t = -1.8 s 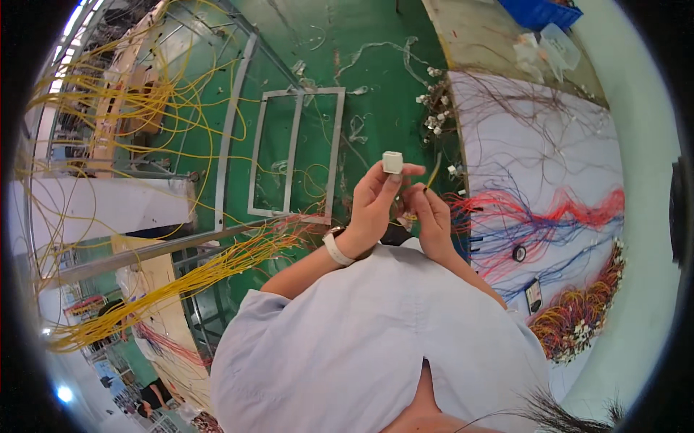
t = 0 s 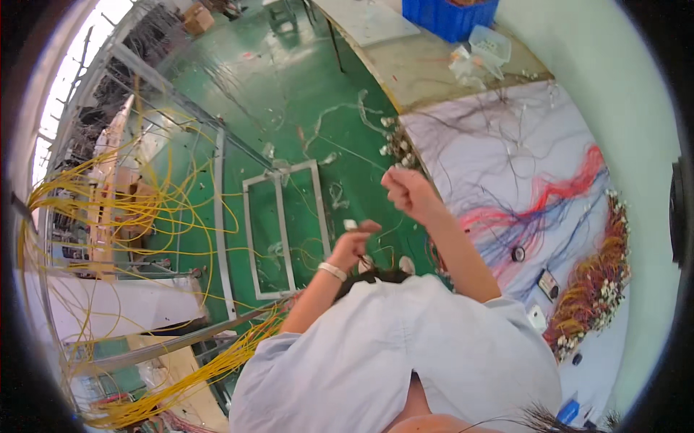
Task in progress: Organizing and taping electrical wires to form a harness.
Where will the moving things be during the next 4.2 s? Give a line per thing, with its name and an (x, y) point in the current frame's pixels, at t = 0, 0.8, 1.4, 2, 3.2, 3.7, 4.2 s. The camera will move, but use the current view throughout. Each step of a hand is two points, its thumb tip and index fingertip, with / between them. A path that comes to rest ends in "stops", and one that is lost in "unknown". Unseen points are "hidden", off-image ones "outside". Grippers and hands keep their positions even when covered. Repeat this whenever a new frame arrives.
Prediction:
multicolored wire harness with white connectors: (354, 233) (195, 231) (185, 200) (344, 190) (240, 200) (232, 186) (177, 220)
left hand: (367, 231)/(374, 224) (152, 219)/(163, 208) (144, 187)/(143, 185) (361, 172)/(367, 187) unknown
right hand: (388, 173)/(377, 186) (403, 251)/(400, 268) (436, 250)/(442, 257) (358, 214)/(363, 224) (420, 235)/(418, 229) (411, 236)/(408, 232) (437, 255)/(437, 251)

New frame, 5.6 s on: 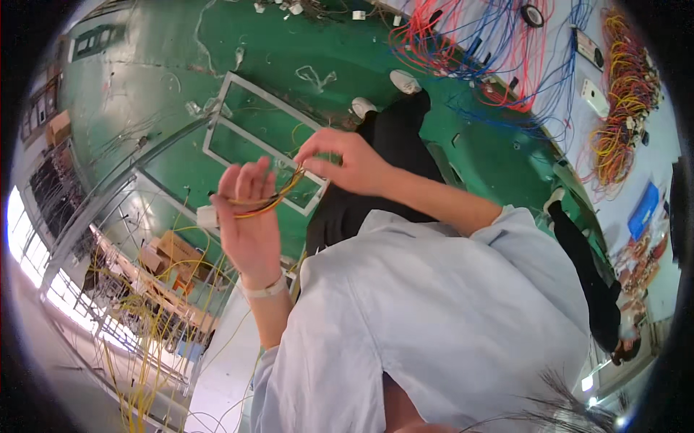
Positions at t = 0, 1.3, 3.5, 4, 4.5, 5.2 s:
multicolored wire harness with white connectors: (252, 208) (431, 221) hidden hidden (221, 285) (364, 234)
left hand: (210, 201)/(233, 170) (431, 189)/(474, 174) unknown
right hand: (314, 165)/(308, 158) (451, 219)/(461, 213) (418, 96)/(404, 76) (355, 159)/(346, 157) (417, 151)/(415, 148) (414, 139)/(421, 144)

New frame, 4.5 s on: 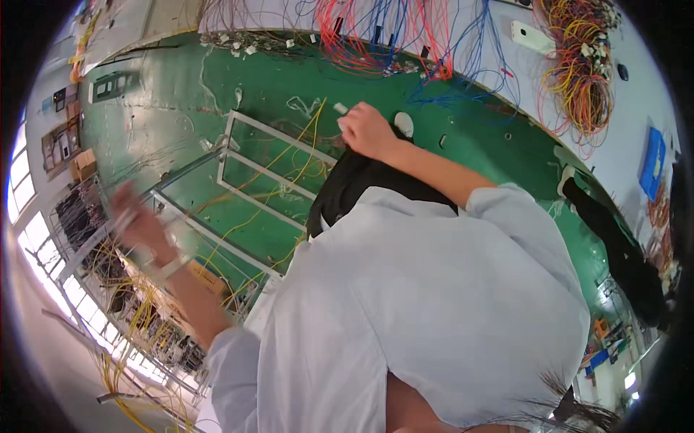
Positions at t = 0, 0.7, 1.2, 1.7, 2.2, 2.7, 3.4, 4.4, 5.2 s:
multicolored wire harness with white connectors: (173, 222) (277, 192) (238, 207) (304, 163) (323, 138) (309, 219) (326, 203) (332, 133) (239, 139)
red and blue wires with white plug: hidden hidden hidden hidden hidden hidden hidden (372, 129) (285, 138)
left hand: (119, 215)/(114, 203) (252, 178)/(263, 176) (211, 198)/(223, 205) (282, 137)/(291, 140) (335, 141)/(340, 142) (312, 230)/(314, 229) (329, 192)/(338, 199) (333, 132)/(339, 140) (254, 141)/(257, 137)
right hand: (342, 133)/(341, 132) (306, 114)/(313, 116) (300, 139)/(297, 140) (355, 192)/(369, 190) (415, 139)/(414, 128) (400, 109)/(398, 114) (387, 97)/(389, 100) (387, 136)/(396, 138) (266, 146)/(274, 141)

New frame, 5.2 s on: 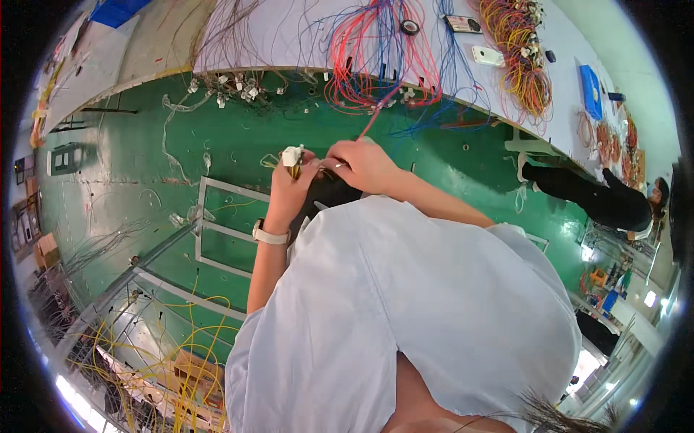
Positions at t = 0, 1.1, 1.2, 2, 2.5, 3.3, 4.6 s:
multicolored wire harness with white connectors: (294, 165) (338, 96) (338, 95) (329, 90) (326, 87) (349, 92) (314, 88)
red and blue wires with white plug: (349, 157) (360, 104) (361, 103) (361, 95) (364, 93) (375, 65) (387, 93)
left hand: (315, 163)/(314, 160) (338, 89)/(358, 101) (340, 88)/(359, 100) (340, 76)/(350, 98) (342, 78)/(352, 94) (335, 67)/(369, 62) (287, 73)/(284, 69)
right hand: (330, 166)/(333, 163) (381, 96)/(384, 83) (385, 92)/(387, 79) (380, 94)/(376, 97) (384, 99)/(383, 95) (390, 99)/(384, 87) (487, 109)/(492, 123)

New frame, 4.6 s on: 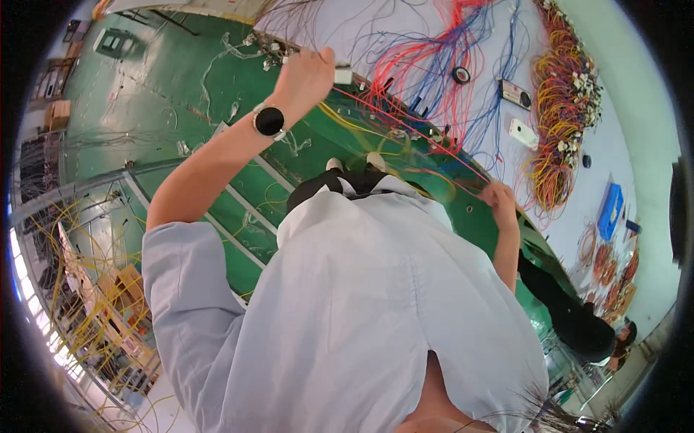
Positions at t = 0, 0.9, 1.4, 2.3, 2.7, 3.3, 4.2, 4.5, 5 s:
multicolored wire harness with white connectors: (338, 92) (428, 143) (401, 106) (363, 103) (378, 120) (377, 119) (391, 107) (389, 110) (369, 96)
red and blue wires with white plug: (401, 124) (439, 130) (417, 114) (405, 118) (406, 135) (408, 143) (431, 132) (429, 129) (412, 106)
left hand: (320, 69)/(318, 64) (411, 123)/(412, 111) (397, 101)/(393, 90) (372, 86)/(370, 108) (392, 104)/(398, 116) (381, 94)/(401, 108) (403, 89)/(417, 109) (409, 91)/(411, 112) (382, 82)/(386, 97)
right hand: (493, 181)/(492, 196) (439, 144)/(435, 153) (424, 134)/(426, 134) (501, 157)/(498, 160) (456, 121)/(459, 121) (426, 115)/(429, 111) (435, 118)/(445, 118) (438, 118)/(439, 119) (457, 83)/(449, 84)

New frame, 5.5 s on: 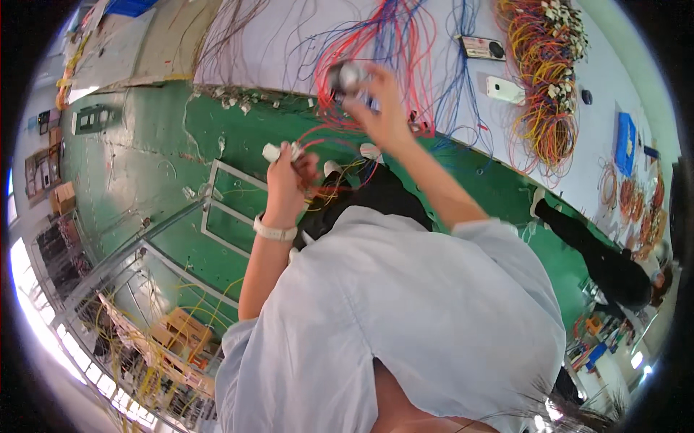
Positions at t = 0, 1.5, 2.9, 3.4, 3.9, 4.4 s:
multicolored wire harness with white connectors: (287, 160) (264, 154) (295, 175) (289, 177) (281, 158) (283, 168)
red and blue wires with white plug: (320, 136) (306, 142) (316, 149) (310, 161) (309, 157) (315, 160)
black electrical tape roll: (346, 78) (299, 196) (323, 194) (318, 200) (321, 160) (306, 133)
left hand: (287, 142)/(304, 151) (259, 141)/(281, 150) (304, 160)/(304, 160) (296, 162)/(300, 165) (289, 143)/(296, 168) (294, 156)/(303, 168)
right hand: (354, 102)/(357, 86) (312, 201)/(308, 204) (312, 153)/(313, 144) (310, 173)/(310, 157) (313, 183)/(310, 130) (315, 167)/(323, 121)

